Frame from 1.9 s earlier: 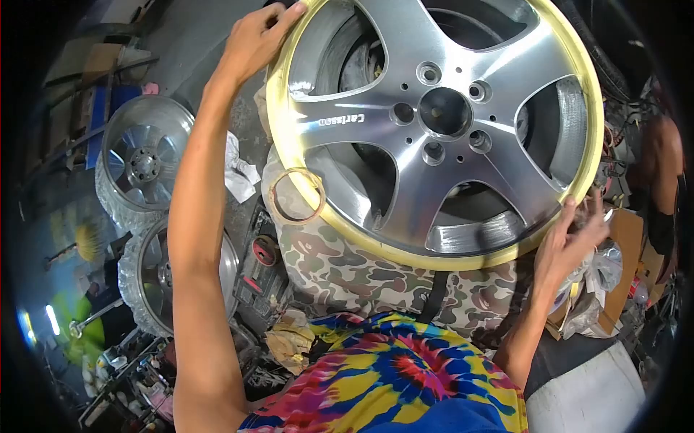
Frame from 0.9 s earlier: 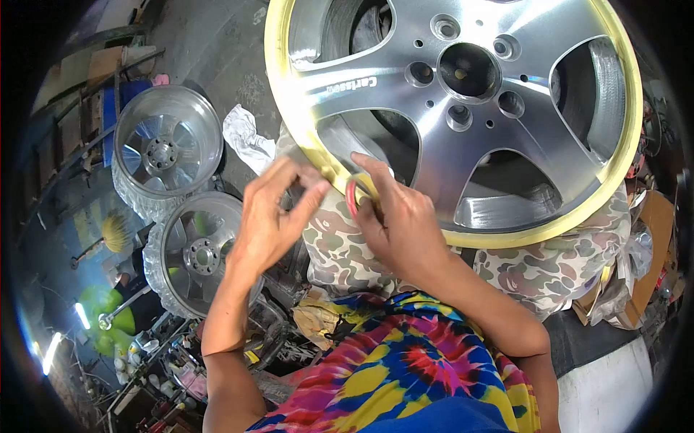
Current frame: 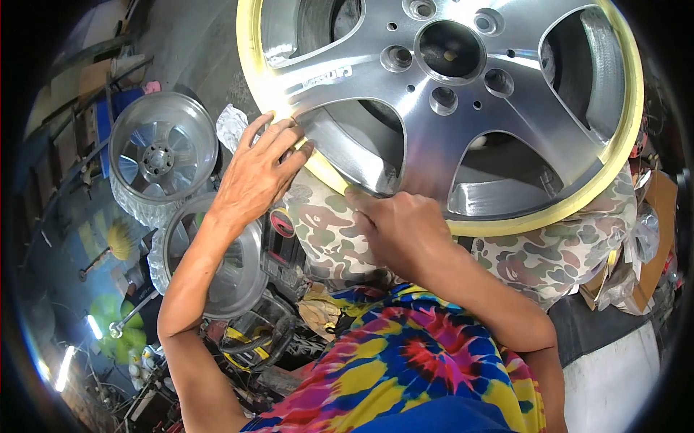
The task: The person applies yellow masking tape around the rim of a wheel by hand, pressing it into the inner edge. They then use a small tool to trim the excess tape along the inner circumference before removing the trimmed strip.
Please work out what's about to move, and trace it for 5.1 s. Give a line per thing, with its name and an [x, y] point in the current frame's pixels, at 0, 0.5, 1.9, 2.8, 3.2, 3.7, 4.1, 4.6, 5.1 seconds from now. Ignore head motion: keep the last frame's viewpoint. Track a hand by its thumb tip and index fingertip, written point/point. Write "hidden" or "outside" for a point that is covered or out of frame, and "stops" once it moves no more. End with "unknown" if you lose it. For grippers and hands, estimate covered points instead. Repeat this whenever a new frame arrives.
left hand: [294, 166]/[309, 148] [298, 183]/[326, 159] [316, 192]/[335, 171] [303, 189]/[331, 166] [311, 193]/[333, 168] [309, 189]/[325, 162] [325, 203]/[349, 180] [349, 218]/[373, 196] [341, 210]/[363, 187]
right hand: [362, 217]/[356, 199] [382, 208]/[369, 188] [378, 207]/[368, 190] [382, 207]/[385, 205] [390, 212]/[391, 210] [402, 226]/[392, 203] [411, 236]/[398, 211] [424, 233]/[408, 206] [429, 234]/[428, 228]

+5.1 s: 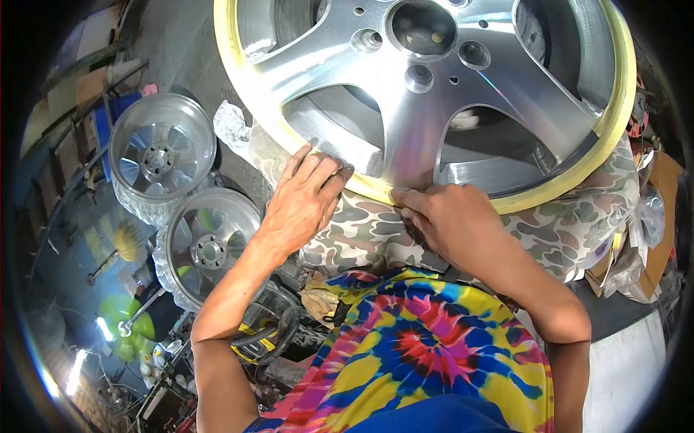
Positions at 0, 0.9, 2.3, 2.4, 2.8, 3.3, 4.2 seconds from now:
silver five-spoke wheel with yellow taped rim: [422, 29] [422, 29] [420, 14] [415, 1] [420, 12] [429, 18] [416, 12]
left hand: [329, 195]/[349, 171] [344, 207]/[363, 182] [229, 65]/[261, 72] [222, 44]/[254, 51] outside outside [219, 88]/[226, 77]

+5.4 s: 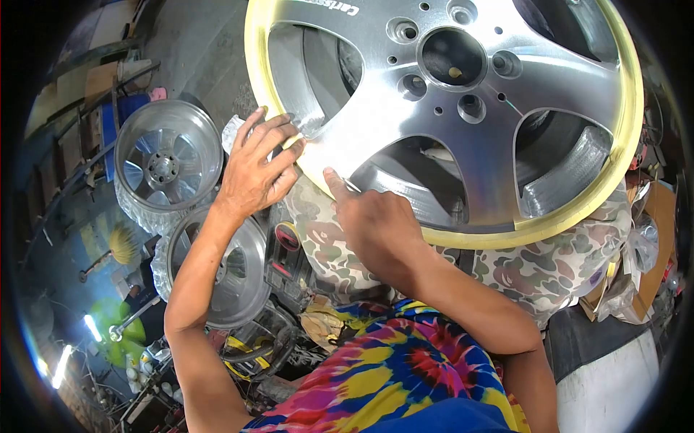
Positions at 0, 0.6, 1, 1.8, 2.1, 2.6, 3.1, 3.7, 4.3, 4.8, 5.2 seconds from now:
left hand: [288, 162]/[300, 145] [289, 167]/[305, 147] [300, 180]/[315, 159] [320, 211]/[342, 188] [306, 190]/[326, 167] [312, 193]/[327, 172] [335, 216]/[352, 195] [337, 219]/[355, 198] [344, 226]/[366, 203] [346, 230]/[371, 207] [371, 249]/[395, 219]
right hand: [337, 217]/[338, 171] [370, 216]/[356, 187] [380, 225]/[371, 206] [395, 215]/[387, 202] [401, 216]/[396, 213] [418, 228]/[407, 221] [415, 227]/[405, 223] [423, 229]/[413, 225] [431, 248]/[420, 236] [430, 246]/[430, 238] [432, 248]/[434, 240]

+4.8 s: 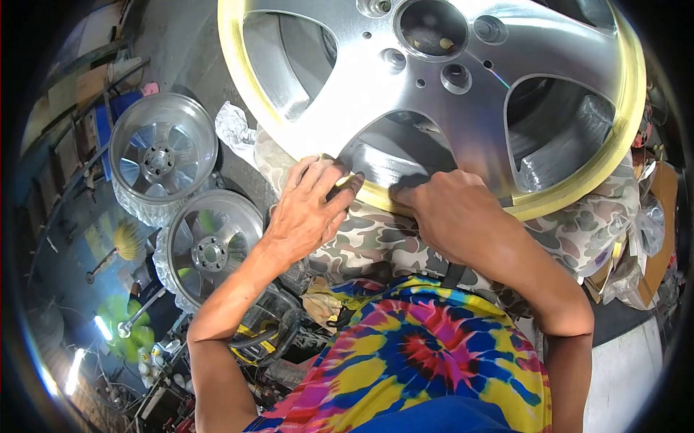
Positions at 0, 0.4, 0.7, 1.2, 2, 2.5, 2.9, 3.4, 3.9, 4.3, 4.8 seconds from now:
silver five-spoke wheel with yellow taped rim: [430, 29] [430, 29] [430, 29] [430, 23] [423, 13] stops
roll of yellow masking tape: hidden hidden hidden [457, 222] [457, 222] [337, 197] hidden hidden hidden hidden hidden
left hand: [335, 207]/[358, 182] [362, 226]/[385, 194] [300, 166]/[304, 139] [241, 81]/[276, 93] outside/[248, 1] [196, 48]/[214, 59] [245, 108]/[252, 97] [248, 112]/[257, 99] [253, 121]/[265, 106] [255, 122]/[264, 105] [248, 124]/[267, 105]
right hand: [422, 221]/[422, 213] [424, 223]/[427, 215] [451, 220]/[449, 202] unknown

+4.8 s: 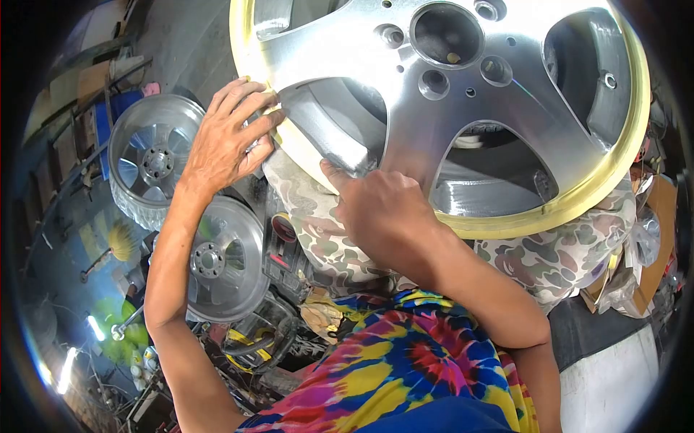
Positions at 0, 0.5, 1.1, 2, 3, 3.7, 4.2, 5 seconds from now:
left hand: [258, 133]/[278, 115] [268, 144]/[286, 126] [268, 146]/[286, 126] [269, 152]/[287, 127] [292, 177]/[311, 154] [292, 175]/[312, 153] [297, 182]/[321, 159] [309, 196]/[337, 167]
right hand: [352, 203]/[345, 172] [354, 200]/[341, 164] [345, 219]/[331, 176] [359, 214]/[351, 188] [384, 225]/[360, 179] [400, 235]/[371, 189] [409, 237]/[383, 190] [410, 231]/[389, 197]

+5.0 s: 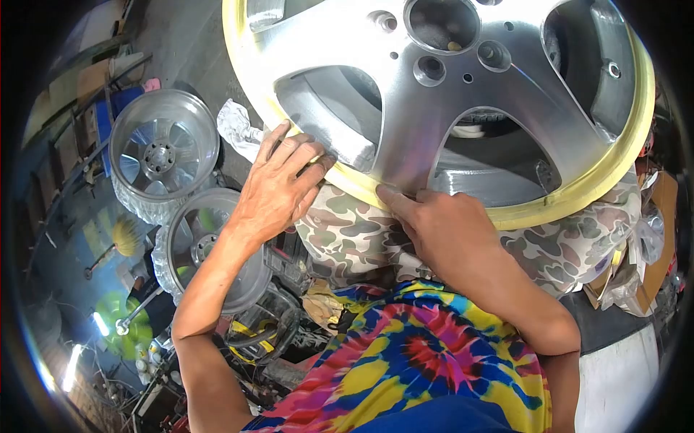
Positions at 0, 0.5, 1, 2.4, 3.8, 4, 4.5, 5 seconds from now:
left hand: [306, 187]/[334, 157] [305, 187]/[333, 159] [328, 205]/[355, 174] [327, 198]/[349, 175] [316, 205]/[331, 186] [321, 205]/[336, 185] [334, 220]/[345, 209] [325, 201]/[337, 172]
right hand: [408, 221]/[386, 187] [427, 233]/[402, 195] [427, 233]/[396, 192] [425, 219]/[410, 201] [436, 246]/[411, 215] [432, 242]/[413, 211] [430, 238]/[416, 217] [443, 241]/[419, 212]

